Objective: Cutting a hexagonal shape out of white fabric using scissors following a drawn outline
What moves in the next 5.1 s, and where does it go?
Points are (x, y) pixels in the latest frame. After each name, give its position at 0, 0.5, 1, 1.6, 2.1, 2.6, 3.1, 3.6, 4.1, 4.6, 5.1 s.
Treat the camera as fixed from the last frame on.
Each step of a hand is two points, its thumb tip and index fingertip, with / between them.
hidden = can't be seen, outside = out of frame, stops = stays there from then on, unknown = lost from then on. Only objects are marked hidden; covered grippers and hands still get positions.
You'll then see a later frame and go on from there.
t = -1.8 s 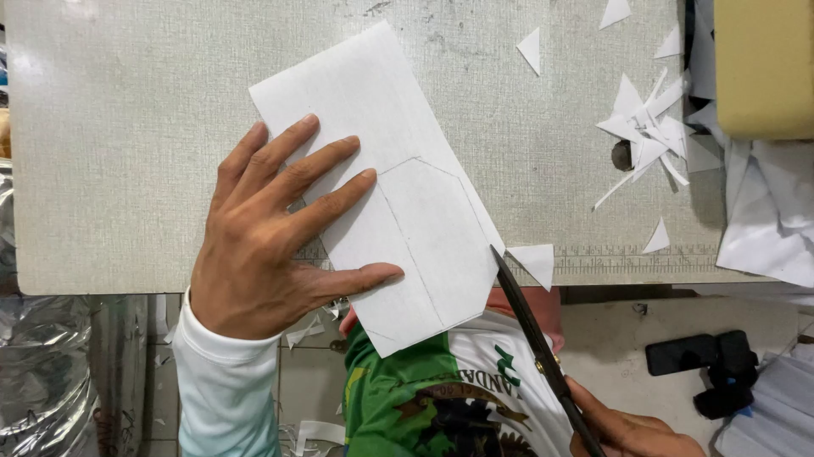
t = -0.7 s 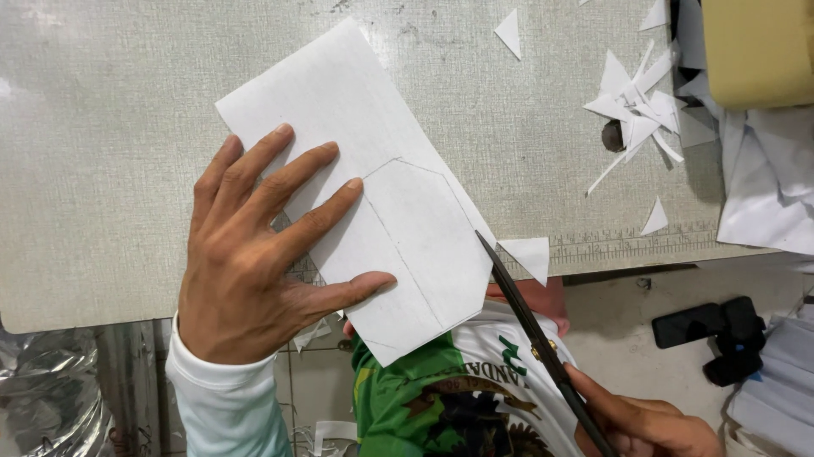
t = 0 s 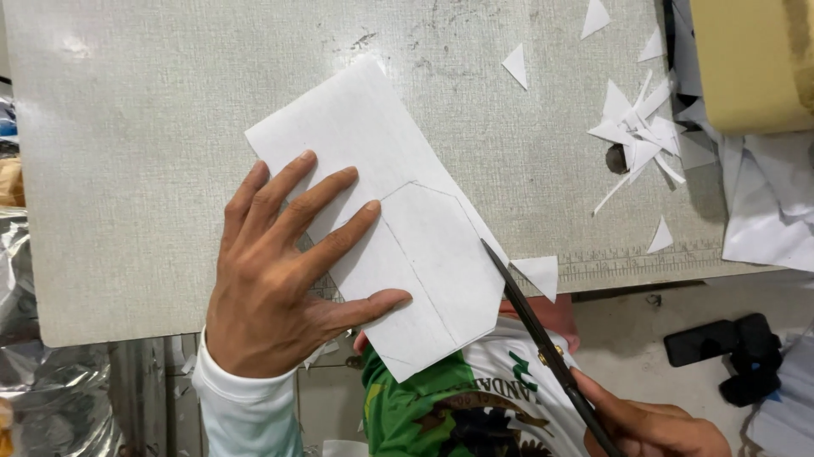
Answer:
black tailor's scissors: (551, 355) (548, 353) (535, 344) (539, 352) (531, 344) (520, 346) (517, 329) (507, 307) (506, 307) (549, 353) (540, 346)
white fabric with drawn outline: (394, 234) (393, 231) (393, 237) (391, 230) (394, 232) (394, 234) (393, 234) (396, 244) (393, 246) (404, 258) (407, 268)
left hand: (410, 293)/(372, 215) (410, 296)/(374, 216) (411, 299)/(376, 222) (416, 299)/(378, 217) (418, 302)/(380, 219) (418, 303)/(384, 221) (415, 304)/(383, 225) (416, 316)/(385, 233) (408, 305)/(377, 227) (397, 300)/(383, 220) (397, 307)/(388, 225)
right hand: (607, 445)/(583, 365) (612, 446)/(579, 363) (599, 441)/(570, 359) (596, 441)/(573, 369) (583, 434)/(556, 361) (565, 431)/(547, 360) (534, 415)/(543, 339) (523, 404)/(522, 318) (532, 408)/(530, 323) (622, 439)/(581, 360) (580, 443)/(563, 354)

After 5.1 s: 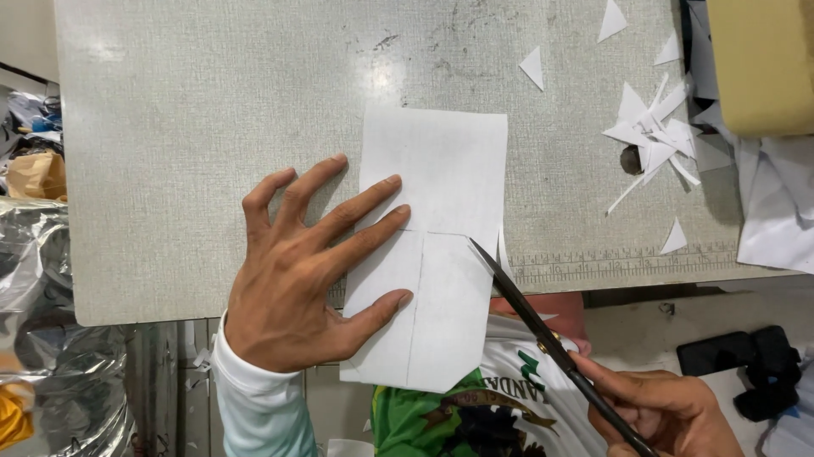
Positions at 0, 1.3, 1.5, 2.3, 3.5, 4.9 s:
black tailor's scissors: (551, 343) (544, 343) (543, 341) (551, 348) (521, 325) (554, 393)
white fabric with drawn outline: (424, 256) (422, 257) (423, 256) (424, 257) (424, 260) (477, 238)
left hand: (412, 294)/(406, 214) (414, 294)/(405, 215) (414, 295)/(405, 215) (417, 299)/(405, 218) (416, 300)/(407, 222) (393, 295)/(456, 254)
right hand: (590, 440)/(574, 352) (620, 426)/(583, 351) (631, 430)/(576, 352) (600, 456)/(590, 360) (555, 429)/(551, 342) outside/(600, 404)

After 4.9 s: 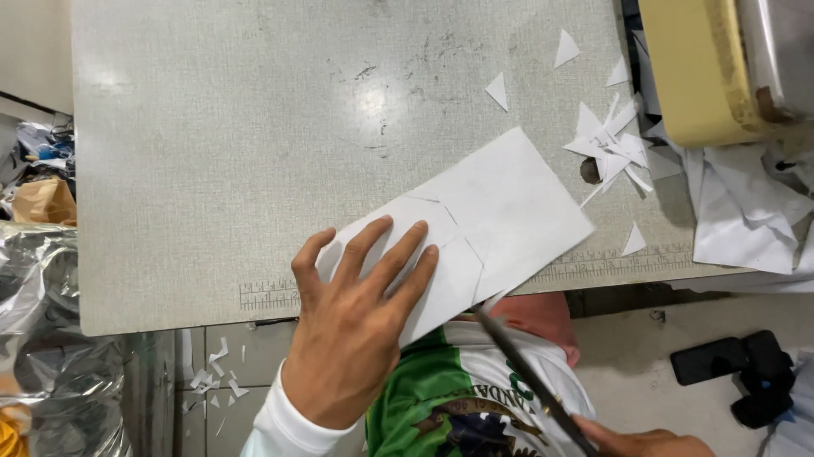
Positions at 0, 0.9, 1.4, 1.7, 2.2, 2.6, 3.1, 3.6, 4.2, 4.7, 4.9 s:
black tailor's scissors: (547, 400) (555, 376) (544, 367) (546, 367) (548, 373) (553, 376) (550, 382) (539, 365) (544, 377) (527, 357) (529, 362)
left hand: (377, 296)/(433, 256) (456, 316)/(439, 276) stops
right hand: outside/(592, 410) outside/(592, 381) (605, 454)/(581, 377) (604, 453)/(579, 382) outside/(579, 390) outside/(580, 389) outside/(576, 390) outside/(573, 383) outside/(570, 394) (583, 448)/(562, 376) outside/(553, 377)

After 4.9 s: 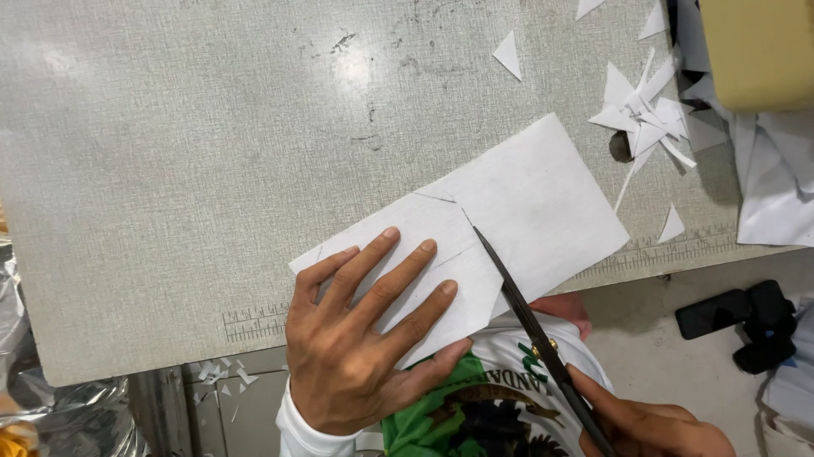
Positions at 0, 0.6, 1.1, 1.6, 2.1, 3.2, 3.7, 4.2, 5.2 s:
black tailor's scissors: (544, 348) (528, 327) (517, 311) (518, 303) (515, 303) hidden (594, 340) (605, 344) (564, 351)
white fabric with drawn outline: (459, 250) (457, 250) (459, 258) (425, 280) (425, 290) (379, 261) (443, 257) (431, 256) (437, 282)
left hand: (473, 340)/(451, 294) (474, 339)/(451, 298) (478, 345)/(455, 303) (469, 353)/(454, 311) (455, 364)/(461, 321) (409, 308)/(396, 270) (413, 284)/(423, 247) (450, 362)/(441, 262) (461, 347)/(446, 290)
right hand: (592, 445)/(572, 364) (562, 431)/(559, 344) (552, 416)/(544, 323) (553, 394)/(544, 313) (538, 396)/(529, 305) unknown

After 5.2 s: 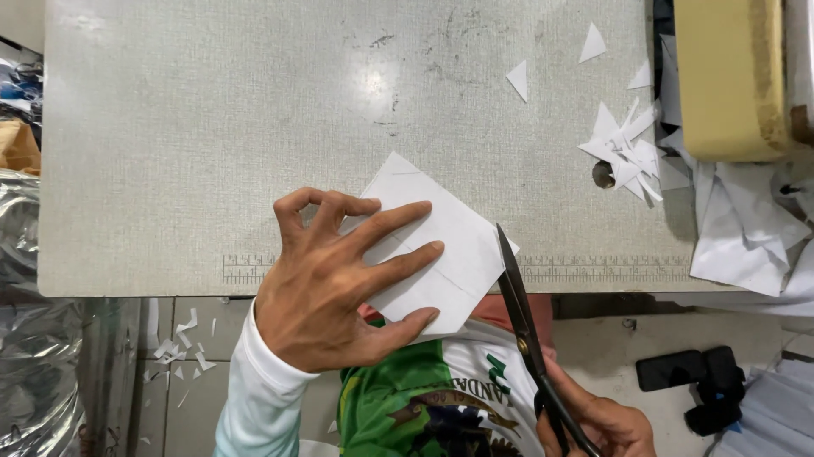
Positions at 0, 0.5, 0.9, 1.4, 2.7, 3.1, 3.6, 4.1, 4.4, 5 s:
black tailor's scissors: (529, 348) (528, 342) (529, 341) (528, 341) hidden (535, 365) (517, 342) (517, 335) stops
white fabric with drawn outline: (429, 248) (429, 245) (430, 245) (431, 243) (410, 256) (418, 260) (416, 262) (417, 255) stops
left hand: (440, 310)/(436, 255) (445, 309)/(437, 253) (448, 307)/(439, 252) (449, 305)/(441, 253) (418, 304)/(428, 289) (429, 309)/(429, 287) stops
right hand: (550, 438)/(548, 350) (542, 435)/(549, 348) (535, 421)/(551, 347) (535, 433)/(555, 354) unknown

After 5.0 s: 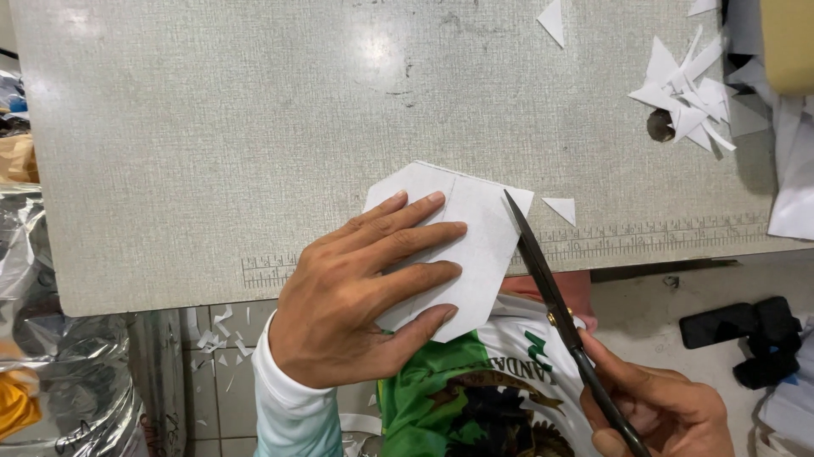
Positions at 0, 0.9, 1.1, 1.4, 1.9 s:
black tailor's scissors: (560, 315) (565, 312) (565, 313) (561, 303) (608, 281)
left hand: (457, 301)/(455, 278) (463, 301)/(460, 274) (466, 302)/(462, 273) (469, 303)/(465, 276) (451, 275)/(457, 259)
right hand: (586, 423)/(594, 329) (593, 429)/(597, 332) (595, 433)/(598, 334) (590, 410)/(598, 321) (613, 386)/(636, 299)

